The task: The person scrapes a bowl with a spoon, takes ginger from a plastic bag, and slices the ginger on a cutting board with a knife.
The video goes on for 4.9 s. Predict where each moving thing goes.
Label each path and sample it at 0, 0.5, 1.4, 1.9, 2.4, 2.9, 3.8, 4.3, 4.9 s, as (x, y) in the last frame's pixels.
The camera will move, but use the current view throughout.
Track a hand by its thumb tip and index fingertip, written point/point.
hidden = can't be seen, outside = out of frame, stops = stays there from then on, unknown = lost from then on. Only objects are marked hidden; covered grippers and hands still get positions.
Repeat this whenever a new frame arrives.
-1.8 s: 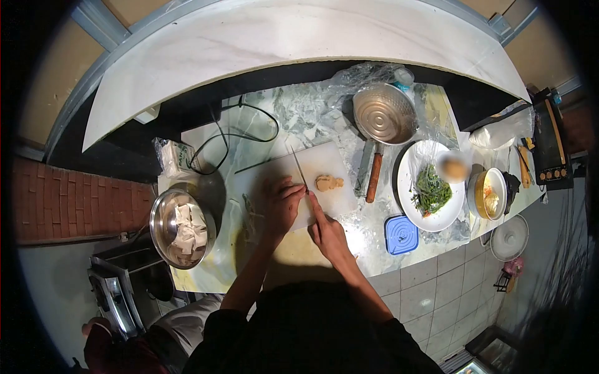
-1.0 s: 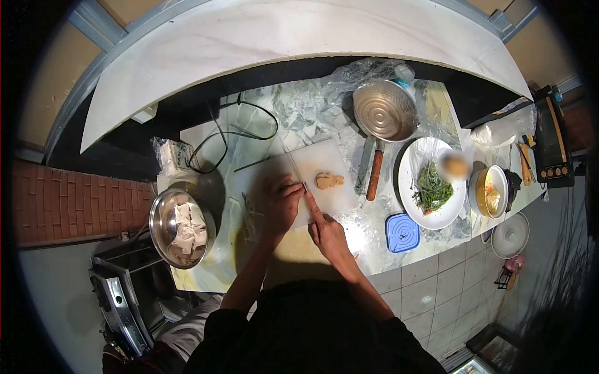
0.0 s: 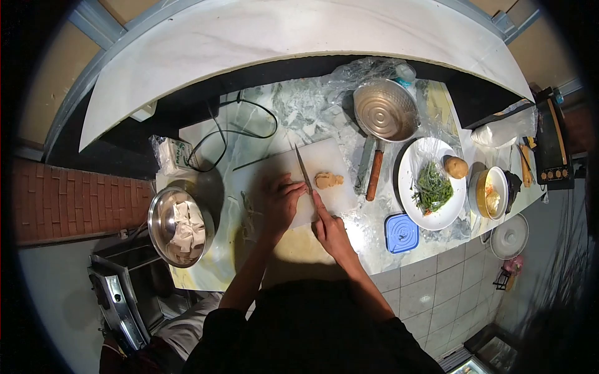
long kitchen knife: (310, 188) (307, 189) (303, 187) (307, 185) (313, 188) (317, 198) (341, 195) (332, 185) (320, 185)
small ginger piece: (306, 189) (304, 190) (302, 190) (306, 189) (307, 187) (307, 187) (316, 182) stops
left hand: (301, 193)/(304, 189) (299, 193)/(303, 191) (297, 194)/(302, 192) (302, 193)/(304, 190) (303, 193)/(304, 187) (305, 193)/(306, 187) (314, 180)/(316, 175) (397, 353)/(410, 349) (366, 363)/(392, 357)
right hand: (320, 221)/(318, 192) (318, 223)/(315, 193) (313, 227)/(311, 195) (321, 222)/(316, 192) (328, 222)/(324, 194) (324, 222)/(324, 201) (345, 209)/(346, 194) (334, 199)/(332, 189) (326, 202)/(326, 194)

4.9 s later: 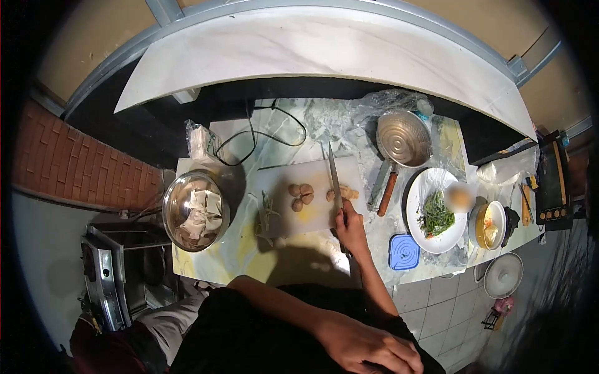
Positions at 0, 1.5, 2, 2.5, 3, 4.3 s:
long kitchen knife: (338, 196) (342, 199) (328, 212) (336, 207) (334, 206) (324, 197)
halved ginger piece: (307, 198) (307, 198) (307, 197) (315, 198) (319, 200) (320, 198)
left hand: (364, 364)/(391, 357) (368, 299)/(375, 298) (308, 205)/(313, 196) (314, 205)/(317, 197) (324, 209)/(326, 196) (318, 202)/(320, 197)
right hand: (341, 212)/(341, 205) (347, 220)/(348, 206) (333, 237)/(336, 211) (339, 237)/(343, 206) (338, 238)/(340, 207) (327, 238)/(332, 206)

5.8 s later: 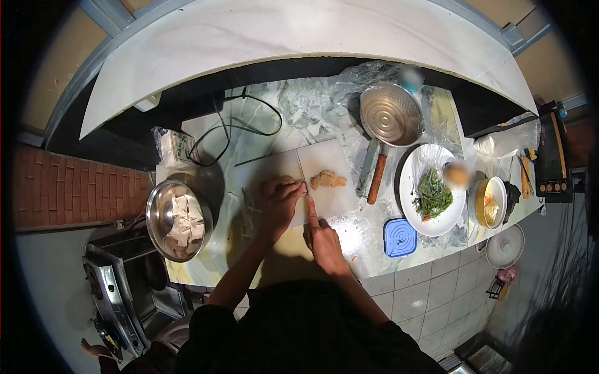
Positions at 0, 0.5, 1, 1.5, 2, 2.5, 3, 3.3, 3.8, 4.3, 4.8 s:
long kitchen knife: (307, 189) (313, 194) (311, 192) (305, 190) (305, 190) (305, 190) (309, 192) (311, 193) (316, 198) stops
right hand: (312, 229)/(315, 199) (317, 233)/(319, 200) (316, 232)/(319, 199) (309, 233)/(312, 199) (310, 233)/(312, 199) (309, 229)/(312, 200) (317, 232)/(317, 199) (320, 233)/(320, 200) (321, 228)/(328, 204) (322, 227)/(325, 224) (322, 229)/(326, 227)

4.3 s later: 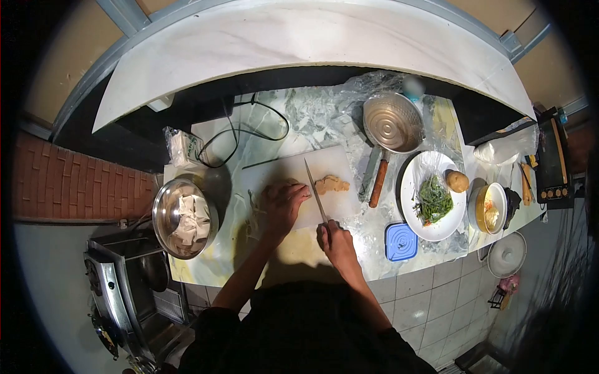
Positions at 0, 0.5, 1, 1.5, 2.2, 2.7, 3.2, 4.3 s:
long kitchen knife: (319, 204) (319, 204) (312, 197) (308, 196) (306, 196) (307, 197) (311, 196) (340, 191)
right hand: (325, 229)/(328, 227) (325, 231)/(329, 229) (317, 227)/(323, 224) (313, 226)/(321, 228) (310, 226)/(317, 228) (311, 227)/(318, 228) (312, 227)/(319, 227) (337, 214)/(338, 220)

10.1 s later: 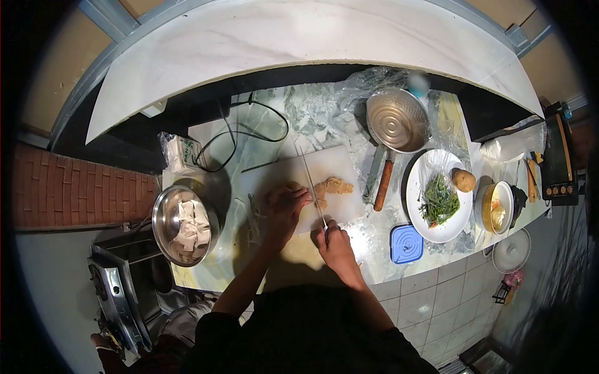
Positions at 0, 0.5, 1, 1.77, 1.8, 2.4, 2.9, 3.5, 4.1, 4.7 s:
long kitchen knife: (315, 198) (310, 198) (308, 198) (308, 198) (308, 199) (310, 199) (321, 194) (341, 195) (313, 207) (317, 203)
right hand: (321, 232)/(326, 225) (315, 231)/(320, 228) (313, 232)/(317, 231) (311, 231)/(317, 230) (311, 231)/(317, 230) (310, 228)/(318, 228) (321, 224)/(327, 225) (340, 215)/(334, 223) (317, 233)/(321, 235) (321, 230)/(326, 232)

